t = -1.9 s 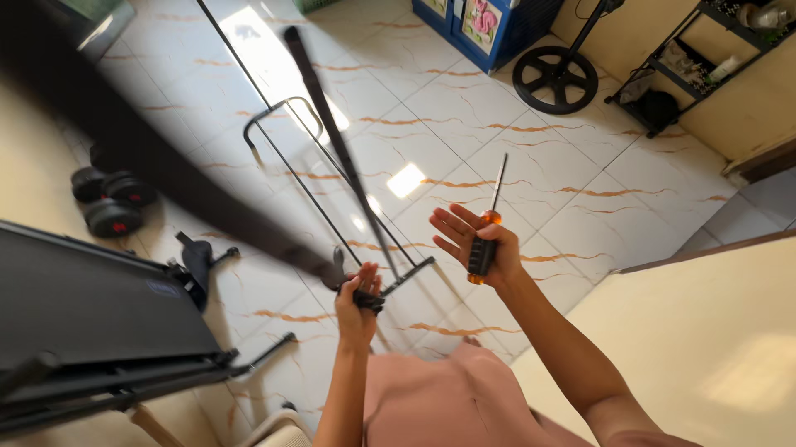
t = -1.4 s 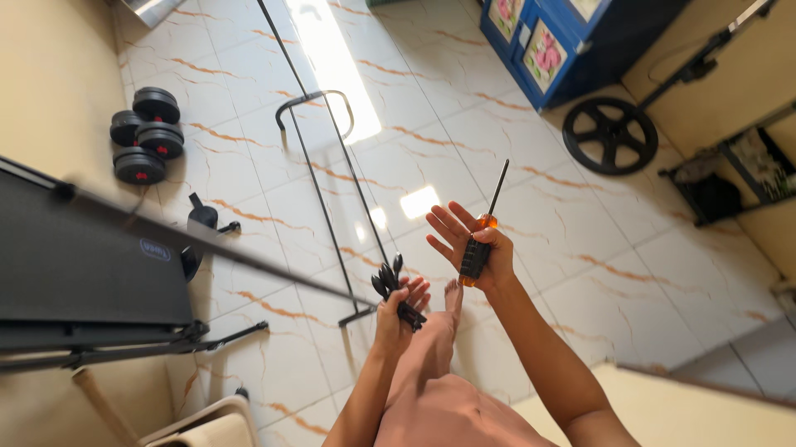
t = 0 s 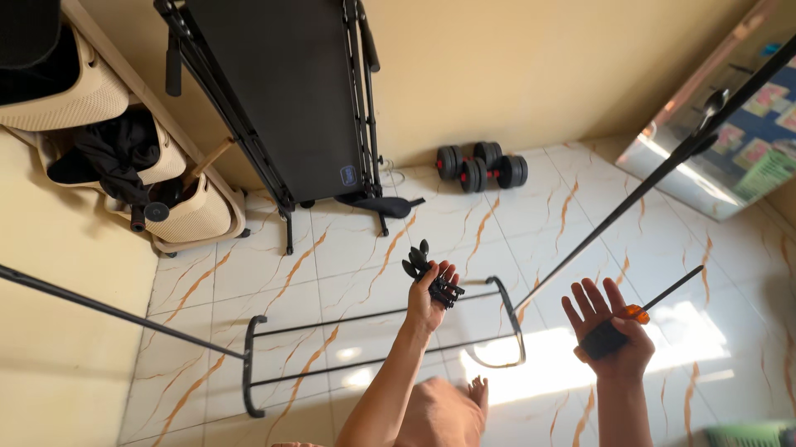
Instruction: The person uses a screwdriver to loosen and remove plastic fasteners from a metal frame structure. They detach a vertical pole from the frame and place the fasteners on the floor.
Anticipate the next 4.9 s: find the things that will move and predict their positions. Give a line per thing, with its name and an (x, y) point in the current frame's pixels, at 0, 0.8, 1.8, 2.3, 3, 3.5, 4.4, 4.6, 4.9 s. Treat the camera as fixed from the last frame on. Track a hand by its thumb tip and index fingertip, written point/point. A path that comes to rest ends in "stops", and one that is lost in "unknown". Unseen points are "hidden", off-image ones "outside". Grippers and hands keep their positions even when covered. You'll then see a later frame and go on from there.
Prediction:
orange and black screwdriver: (637, 315) (520, 118) outside outside outside outside outside outside outside
bunch of black plastic hooks: (432, 274) (412, 181) (326, 53) (327, 16) (347, 17) (365, 18) stops
left hand: (435, 268)/(433, 268) (407, 173)/(409, 170) (319, 32)/(316, 34) outside outside outside outside stops
right hand: (613, 324)/(607, 283) (517, 128)/(495, 119) outside (438, 10)/outside outside outside outside outside outside

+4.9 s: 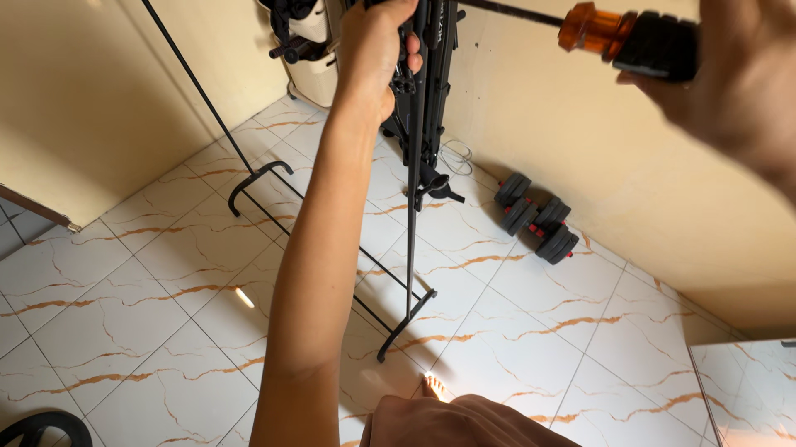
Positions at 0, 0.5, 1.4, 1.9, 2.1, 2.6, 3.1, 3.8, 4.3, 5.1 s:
orange and black screwdriver: (582, 27) (582, 20) (569, 48) (560, 68) (567, 58) (569, 62) (576, 58) (589, 42) (585, 52) (595, 50)
bunch of black plastic hooks: (400, 60) outside outside outside outside (380, 4) (382, 2) outside outside outside
left hand: outside/(414, 6) outside/(408, 1) outside/(409, 11) outside/(410, 14) outside/(408, 15) outside/(413, 19) outside/(415, 19) outside/(418, 19) outside/(421, 18) outside/(425, 24)
right hand: (622, 70)/outside (656, 60)/outside (630, 68)/(623, 67) (599, 130)/(613, 84) (617, 98)/(613, 52) (624, 85)/(609, 83) (614, 78)/(609, 71) (653, 82)/(666, 16) (644, 103)/(662, 42) (657, 53)/(658, 8)

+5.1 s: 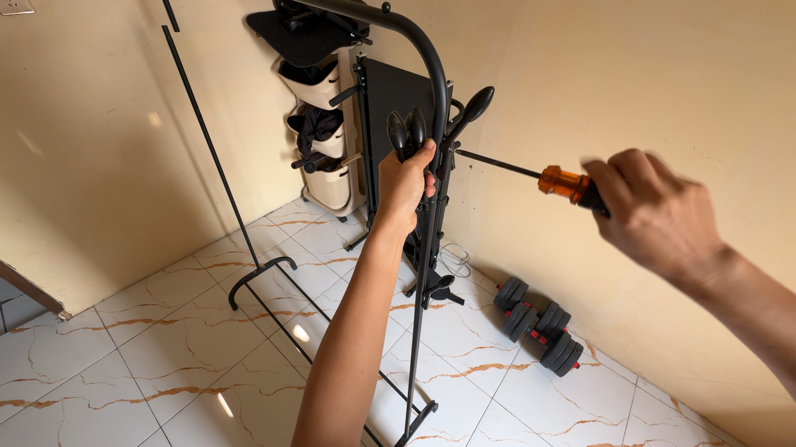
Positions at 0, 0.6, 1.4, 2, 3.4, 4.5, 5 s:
orange and black screwdriver: (552, 180) (548, 178) (550, 184) (551, 182) (482, 141) (520, 204) (472, 260)
bunch of black plastic hooks: (408, 142) (403, 146) (409, 145) (410, 148) (420, 151) (408, 236) (425, 287)
single black plastic hook: (464, 120) (464, 120) (464, 120) (464, 120) (485, 125) (485, 194) (429, 245)
left hand: (432, 142)/(432, 157) (427, 146)/(428, 161) (437, 144)/(435, 156) (444, 151)/(439, 160) (452, 162)/(449, 161) (425, 219)/(431, 210) (442, 274)/(447, 264)
right hand: (595, 183)/(588, 158) (593, 192)/(602, 168) (599, 192)/(595, 176) (585, 184)/(598, 170) (455, 170)/(468, 168) (482, 238)/(491, 218) (456, 289)/(466, 272)

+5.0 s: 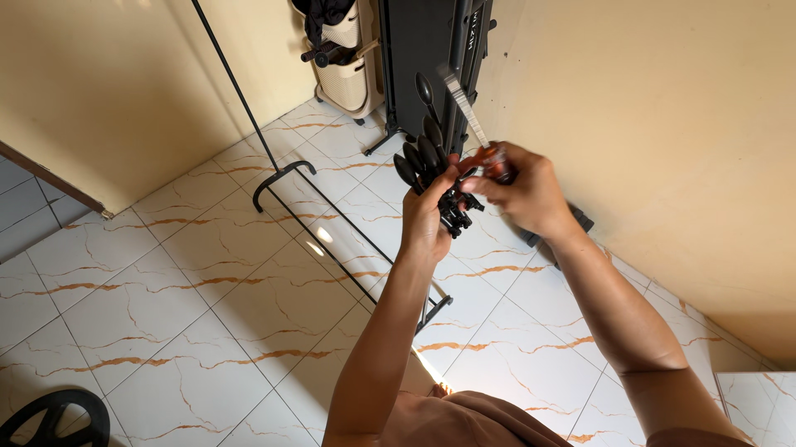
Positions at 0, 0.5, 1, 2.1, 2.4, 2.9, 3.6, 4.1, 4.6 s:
orange and black screwdriver: (485, 149) (587, 226) (603, 354) (577, 401) (571, 409) (563, 395) (516, 327) (478, 311) (408, 310)
bunch of black plastic hooks: (432, 181) (484, 243) (514, 330) (537, 389) (532, 399) (448, 372) stops
single black plastic hook: (438, 127) (512, 233) (533, 338) (551, 403) (542, 410) (456, 374) stops
left hand: (451, 167)/(457, 158) (510, 253)/(520, 238) (539, 342)/(540, 338) (552, 387)/(548, 380) (542, 382)/(542, 373) (522, 342)/(519, 344) (435, 326)/(445, 325) (314, 260)/(333, 245) (325, 225)/(350, 221)
right hand: (466, 181)/(477, 164) (568, 248)/(543, 214) (588, 358)/(580, 338) (563, 394)/(565, 399) (559, 401)/(560, 408) (552, 385)/(550, 390) (516, 336)/(508, 340) (477, 336)/(480, 317) (418, 340)/(422, 310)

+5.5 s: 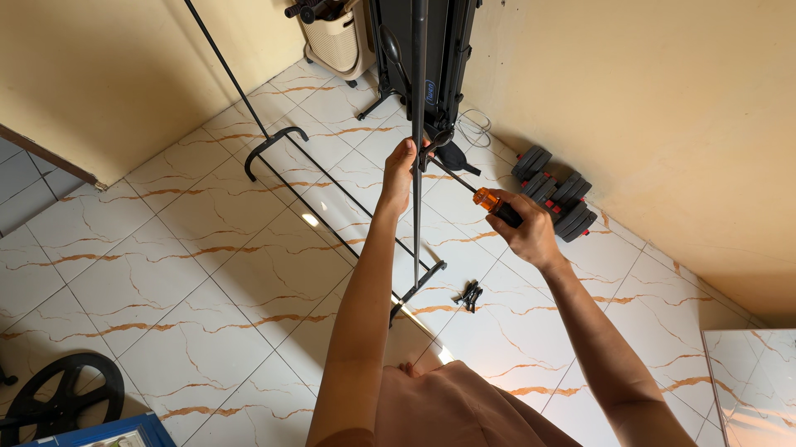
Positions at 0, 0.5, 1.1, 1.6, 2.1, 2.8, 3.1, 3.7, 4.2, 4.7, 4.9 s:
orange and black screwdriver: (481, 196) (496, 194) (497, 198) (498, 194) (493, 199) (494, 198) (500, 202) (499, 204) (500, 206) (501, 207) (495, 206)
left hand: (410, 138)/(428, 149) (420, 143)/(435, 156) (423, 145)/(439, 158) (416, 147)/(433, 159) (416, 149)/(433, 160) (412, 151)/(432, 159) (392, 153)/(435, 153) (402, 156)/(435, 155) (405, 160)/(432, 159) stops
right hand: (490, 219)/(497, 193) (511, 208)/(506, 206) (506, 217)/(506, 188) (510, 216)/(506, 189) (499, 229)/(502, 202) (507, 231)/(513, 190) (512, 220)/(508, 198) (516, 231)/(508, 198) (517, 232)/(505, 200) (525, 218)/(510, 206) (511, 230)/(510, 199)

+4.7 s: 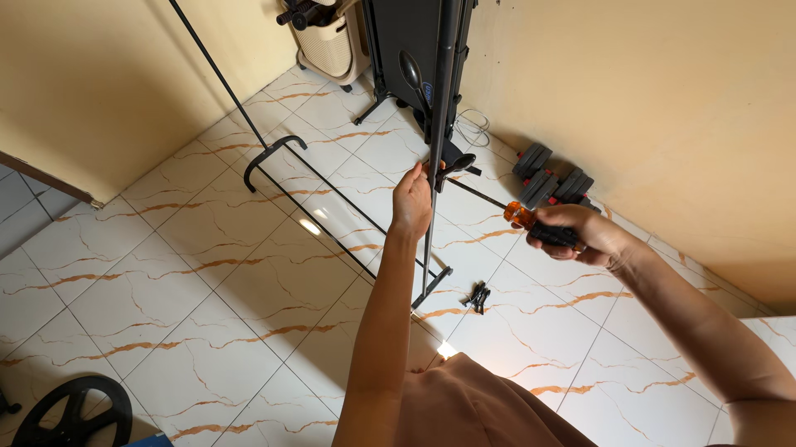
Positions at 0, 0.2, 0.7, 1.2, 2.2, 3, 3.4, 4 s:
left hand: (417, 163)/(441, 164) (419, 163)/(440, 162) (420, 166)/(440, 166) (430, 166)/(440, 174) (435, 168)/(440, 175) stops
right hand: (538, 224)/(521, 211) (523, 236)/(522, 205) (528, 227)/(523, 238) (518, 223)/(515, 223) (513, 241)/(508, 204) (524, 244)/(523, 221) (520, 240)/(521, 216) (522, 229)/(523, 204)

